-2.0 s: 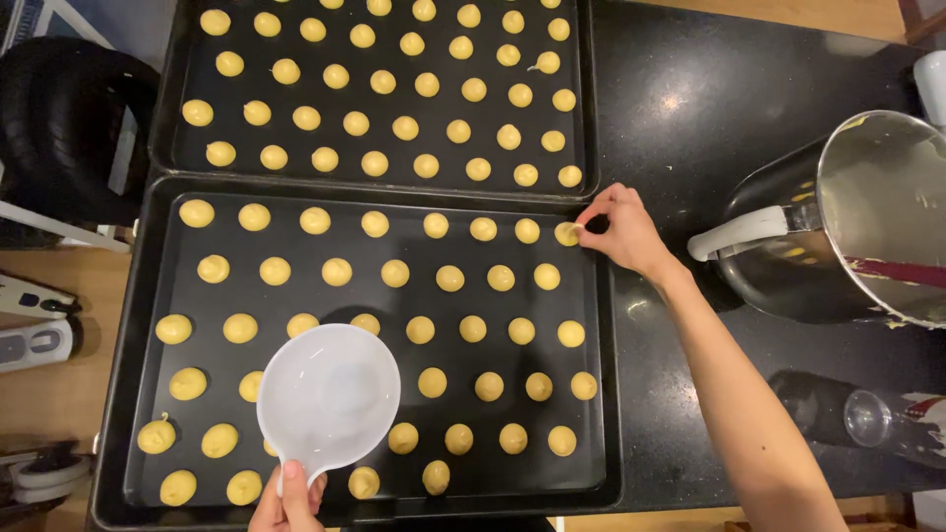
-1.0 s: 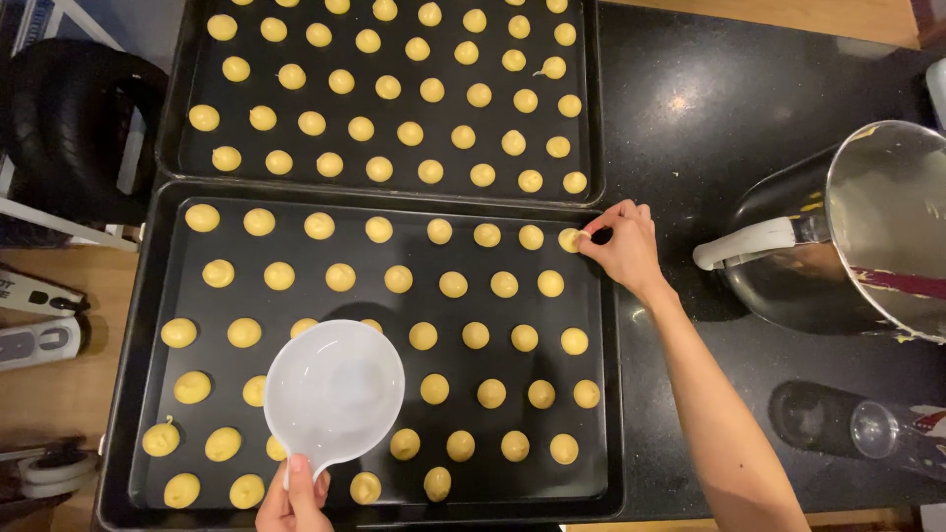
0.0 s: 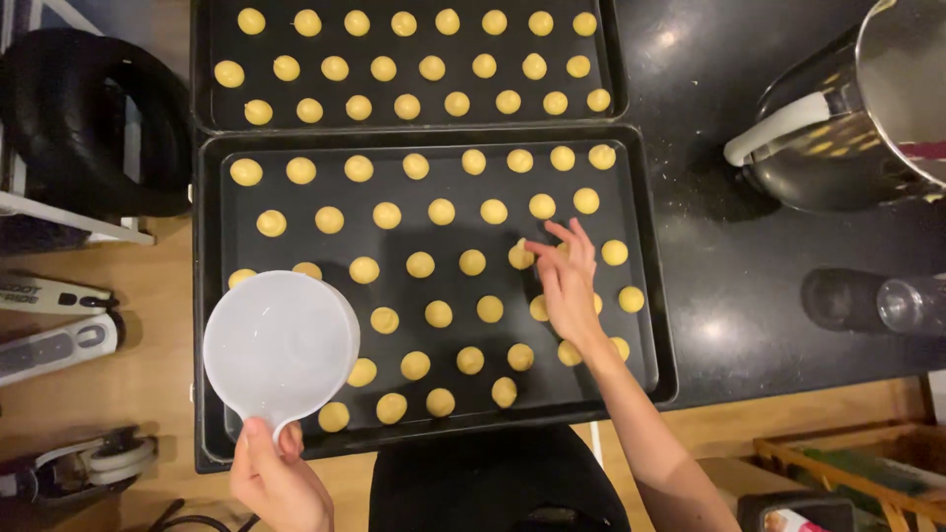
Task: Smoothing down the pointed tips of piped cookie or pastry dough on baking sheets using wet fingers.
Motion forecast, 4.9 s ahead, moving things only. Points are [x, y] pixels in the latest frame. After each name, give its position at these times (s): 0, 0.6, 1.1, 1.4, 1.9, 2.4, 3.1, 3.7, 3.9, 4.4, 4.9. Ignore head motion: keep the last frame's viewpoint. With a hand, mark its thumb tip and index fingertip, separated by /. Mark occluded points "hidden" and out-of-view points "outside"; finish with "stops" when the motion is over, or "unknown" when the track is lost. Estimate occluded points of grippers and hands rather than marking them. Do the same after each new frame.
white plastic scoop with handle: [281, 347] [248, 339] [266, 343] [276, 346] [291, 349] [361, 331] [399, 319] [390, 324] [394, 324] [396, 323] [389, 333]
left hand: [246, 423]/[282, 436] [208, 412]/[241, 419] [227, 415]/[260, 428] [238, 416]/[273, 426] [259, 420]/[292, 432] [322, 400]/[342, 394] [368, 381]/[389, 391] [360, 388]/[390, 409] [364, 388]/[395, 409] [368, 388]/[397, 391] [362, 401]/[385, 394]
right hand: [545, 264]/[526, 247] [533, 267]/[527, 246] [534, 276]/[536, 266] [521, 277]/[524, 270] [539, 272]/[537, 243] [509, 310]/[493, 265] [598, 182]/[603, 148] [618, 167]/[623, 143] [603, 170]/[611, 144] [594, 200]/[591, 168] [513, 294]/[527, 253]

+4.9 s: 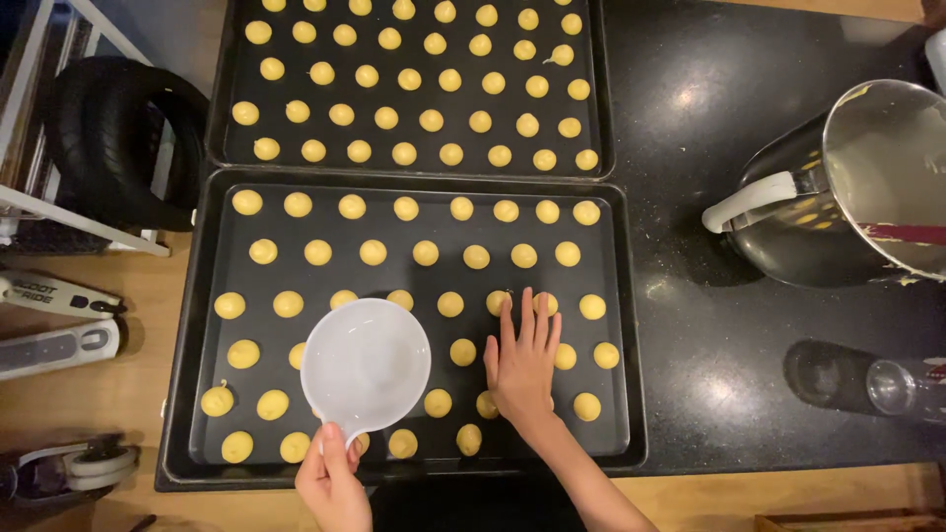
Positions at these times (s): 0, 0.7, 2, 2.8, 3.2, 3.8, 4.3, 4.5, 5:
white plastic scoop with handle: [365, 366] [366, 379] [372, 397] [392, 389] [414, 379] [296, 353] [319, 404] [336, 429] [324, 492]
left hand: [329, 433]/[354, 428] [329, 448]/[357, 454] [341, 470]/[366, 463] [341, 443]/[352, 437] [354, 421]/[365, 431] [228, 405]/[252, 410] [256, 467]/[283, 475] [275, 501]/[305, 515] outside
right hand: [491, 339]/[507, 299] [509, 315]/[517, 288] [494, 350]/[502, 315] [467, 405]/[474, 342] [415, 480]/[422, 397] [559, 378]/[575, 352] [607, 375]/[623, 348] [611, 379]/[622, 350] [515, 393]/[523, 364]

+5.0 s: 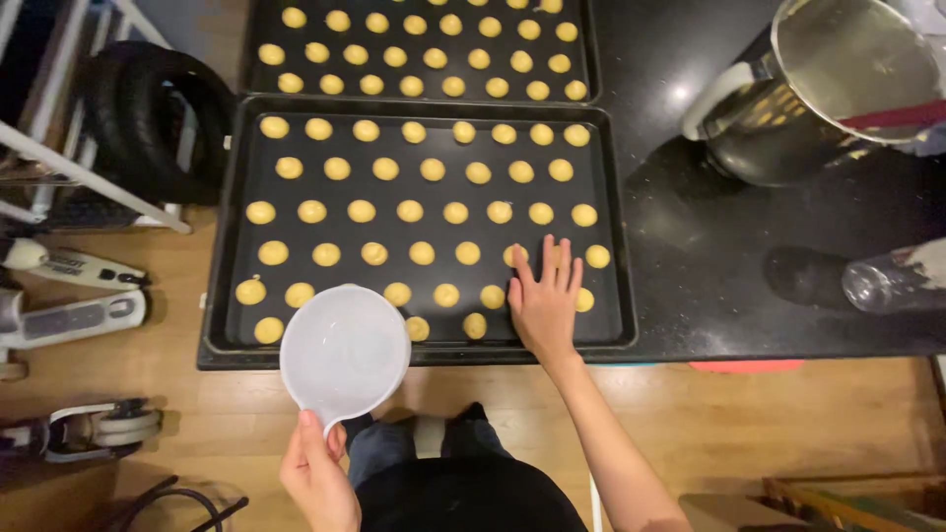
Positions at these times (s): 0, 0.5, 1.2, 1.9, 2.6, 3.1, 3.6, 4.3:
white plastic scoop with handle: [344, 352] [280, 339] [261, 309] [195, 304] [172, 316] [142, 318] [131, 324] [158, 337]
left hand: [300, 418]/[333, 440] [232, 405]/[264, 422] [199, 347]/[218, 362] [127, 353]/[162, 348] [107, 369]/[146, 369] [77, 374]/[119, 369] [67, 379]/[116, 382] [92, 390]/[133, 391]
right hand: [513, 280]/[519, 251] [465, 267]/[473, 240] [254, 319]/[275, 269] [378, 269]/[384, 241] [308, 273]/[320, 246] [262, 274]/[262, 240] [234, 321]/[243, 291] [186, 325]/[201, 282]

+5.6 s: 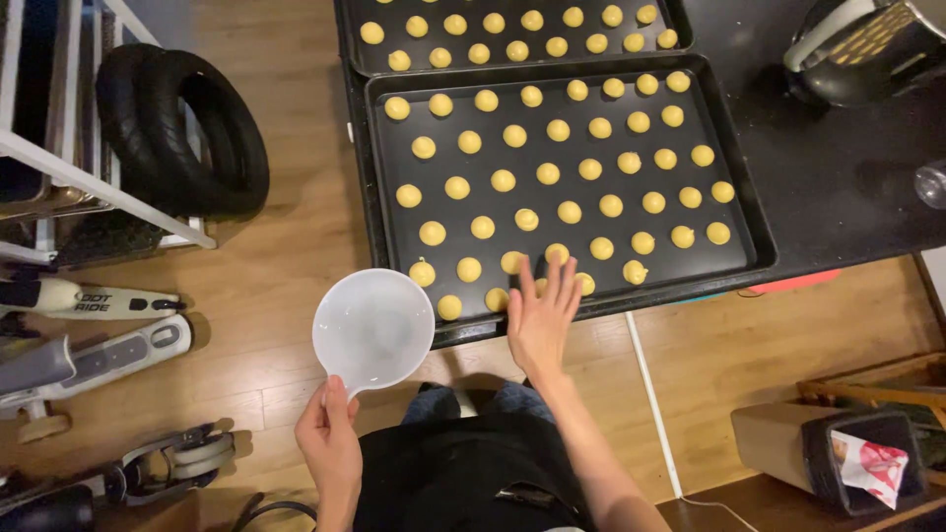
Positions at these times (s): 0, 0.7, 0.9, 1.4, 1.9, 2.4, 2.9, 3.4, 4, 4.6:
white plastic scoop with handle: [372, 330] [414, 312] [433, 308] [490, 288] [533, 282] [571, 282] [635, 282] [551, 309] [485, 327] [416, 318]
left hand: [333, 385]/[354, 386] [379, 367]/[397, 366] [401, 363]/[413, 354] [464, 341]/[472, 335] [510, 333]/[517, 329] [551, 332]/[553, 328] [613, 328]/[616, 331] [541, 372]/[569, 390] [470, 396]/[502, 414] [385, 384]/[415, 410]
right hand: [512, 291]/[526, 258] [553, 283]/[564, 250] [573, 279]/[584, 245] [634, 262]/[641, 232] [678, 264]/[681, 232] [762, 247]/[750, 214] [785, 259]/[777, 223] [730, 259]/[736, 228] [649, 289]/[649, 261] [587, 302]/[596, 276]

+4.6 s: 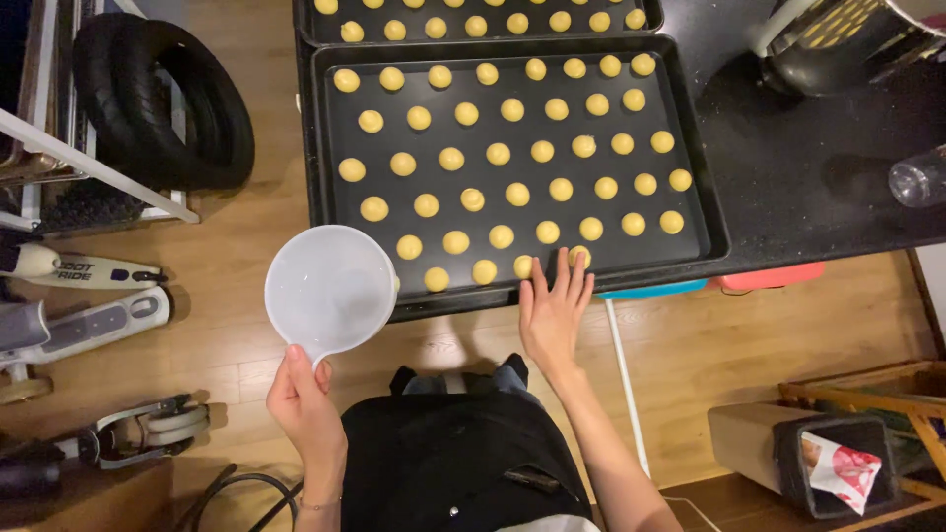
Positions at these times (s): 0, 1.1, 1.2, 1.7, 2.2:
white plastic scoop with handle: [330, 290] [253, 299] [253, 301] [315, 298] [651, 219]
left hand: [291, 353]/[322, 381] [208, 361]/[244, 356] [208, 363]/[244, 354] [270, 356]/[286, 350] [607, 248]/[598, 253]
right hand: [521, 285]/[535, 259] [416, 300]/[435, 269] [399, 304]/[415, 271] [408, 303]/[408, 265] [692, 225]/[700, 222]

